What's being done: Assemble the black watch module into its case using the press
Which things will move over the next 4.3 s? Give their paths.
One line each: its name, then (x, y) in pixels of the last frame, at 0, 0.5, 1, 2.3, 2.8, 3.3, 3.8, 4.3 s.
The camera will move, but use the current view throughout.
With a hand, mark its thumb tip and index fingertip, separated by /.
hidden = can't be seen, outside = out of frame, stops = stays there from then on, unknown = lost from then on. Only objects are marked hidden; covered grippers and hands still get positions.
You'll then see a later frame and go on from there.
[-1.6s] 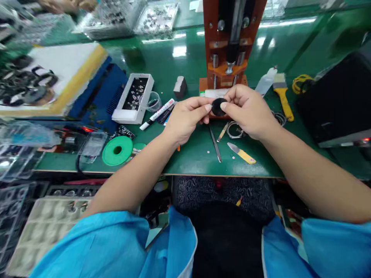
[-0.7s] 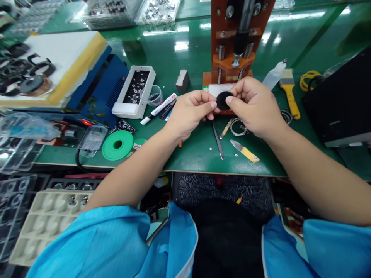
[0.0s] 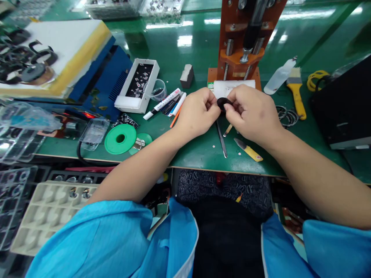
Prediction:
round black watch module: (223, 103) (219, 108) (230, 100) (223, 106) (220, 108) (220, 107) (229, 101) (230, 98)
left hand: (212, 108)/(211, 110) (214, 112)/(209, 112) (212, 110)/(208, 110) (214, 109)/(211, 108) (212, 111)/(209, 110) (214, 111)/(209, 111) (214, 100)/(206, 108) (215, 97)/(213, 100)
right hand: (226, 109)/(226, 108) (225, 110)/(222, 114) (231, 103)/(235, 106) (220, 106)/(229, 107) (222, 110)/(220, 111) (223, 109)/(221, 110) (226, 97)/(238, 101) (229, 97)/(239, 97)

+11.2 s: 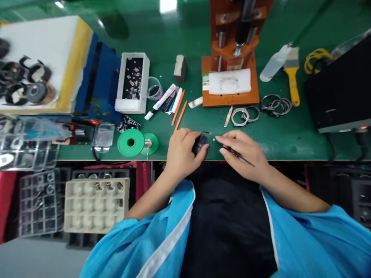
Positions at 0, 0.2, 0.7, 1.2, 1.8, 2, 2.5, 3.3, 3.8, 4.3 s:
black metal tweezers: (235, 153) (232, 153) (232, 157) (236, 160) (238, 161) (231, 161) (229, 161) (227, 159) (229, 162) (228, 162)
right hand: (222, 150)/(213, 141) (221, 151)/(216, 148) (222, 155)/(214, 151) (224, 157)/(215, 149) (224, 155)/(218, 152) (221, 157)/(217, 155) (221, 156)/(216, 157) (219, 154)/(215, 156) (220, 155)/(215, 158) (219, 157)/(215, 160)

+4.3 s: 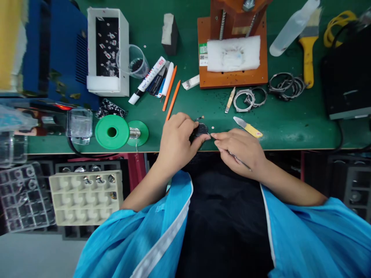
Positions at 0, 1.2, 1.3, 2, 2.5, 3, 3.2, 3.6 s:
black metal tweezers: (231, 154) (230, 154) (230, 154) (232, 154) (234, 149) stops
right hand: (220, 147)/(215, 151) (221, 147)/(213, 150) (221, 148)/(214, 150) (222, 148)/(214, 150) (220, 143)/(214, 145) (222, 141)/(217, 144) stops

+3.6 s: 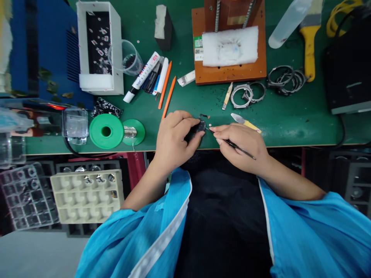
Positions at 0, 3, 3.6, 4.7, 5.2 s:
round black watch module: (198, 127) (197, 127) (198, 128) (206, 124) (207, 123)
black metal tweezers: (232, 144) (224, 131) (234, 133) hidden hidden
left hand: (203, 131)/(201, 123) (199, 135)/(210, 125) (201, 128)/(202, 126) (207, 129)/(206, 128) (204, 128)/(206, 129)
right hand: (220, 139)/(215, 142) (217, 131)/(210, 134) (221, 131)/(215, 136) unknown

